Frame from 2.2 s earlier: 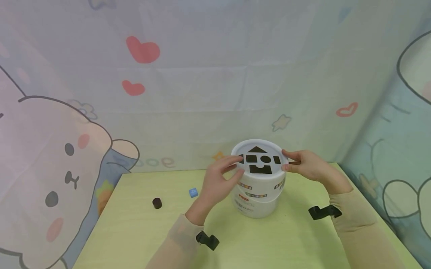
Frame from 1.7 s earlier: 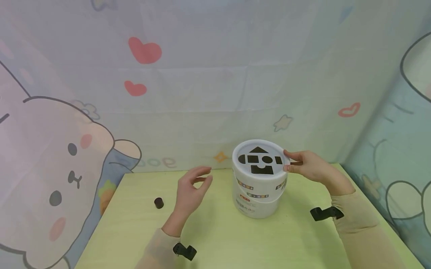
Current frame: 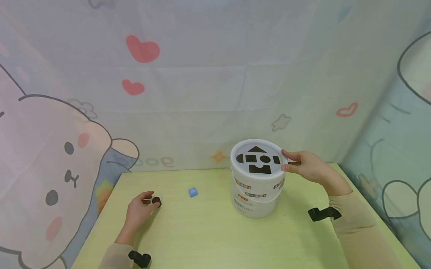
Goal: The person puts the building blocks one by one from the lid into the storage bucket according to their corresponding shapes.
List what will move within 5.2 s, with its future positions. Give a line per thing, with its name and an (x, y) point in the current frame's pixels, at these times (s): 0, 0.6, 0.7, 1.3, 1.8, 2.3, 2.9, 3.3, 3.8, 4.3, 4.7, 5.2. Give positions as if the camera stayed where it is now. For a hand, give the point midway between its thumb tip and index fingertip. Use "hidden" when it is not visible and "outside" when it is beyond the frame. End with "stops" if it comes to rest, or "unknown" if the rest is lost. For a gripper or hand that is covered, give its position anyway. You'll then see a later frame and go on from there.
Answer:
dark brown cylinder block: (156, 202) (156, 201) (156, 201) (156, 201) (156, 201) (156, 201) (157, 201) (164, 196) (193, 178) (218, 168) (234, 162) (255, 159)
left hand: (159, 194) (162, 196) (161, 196) (161, 195) (161, 195) (161, 195) (161, 195) (168, 189) (195, 174) (219, 164) (235, 160) (254, 158)

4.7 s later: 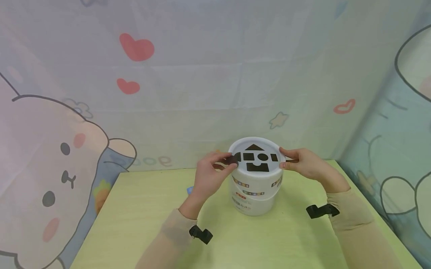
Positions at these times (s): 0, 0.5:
dark brown cylinder block: (232, 161) (252, 158)
left hand: (232, 159) (252, 156)

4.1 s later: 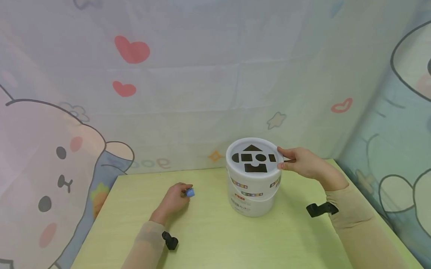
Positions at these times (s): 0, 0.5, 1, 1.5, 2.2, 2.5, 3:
small blue cube block: (190, 193) (192, 194) (193, 195) (195, 194) (198, 188) (202, 181) (209, 158)
left hand: (191, 188) (192, 190) (193, 191) (195, 190) (198, 183) (202, 176) (210, 156)

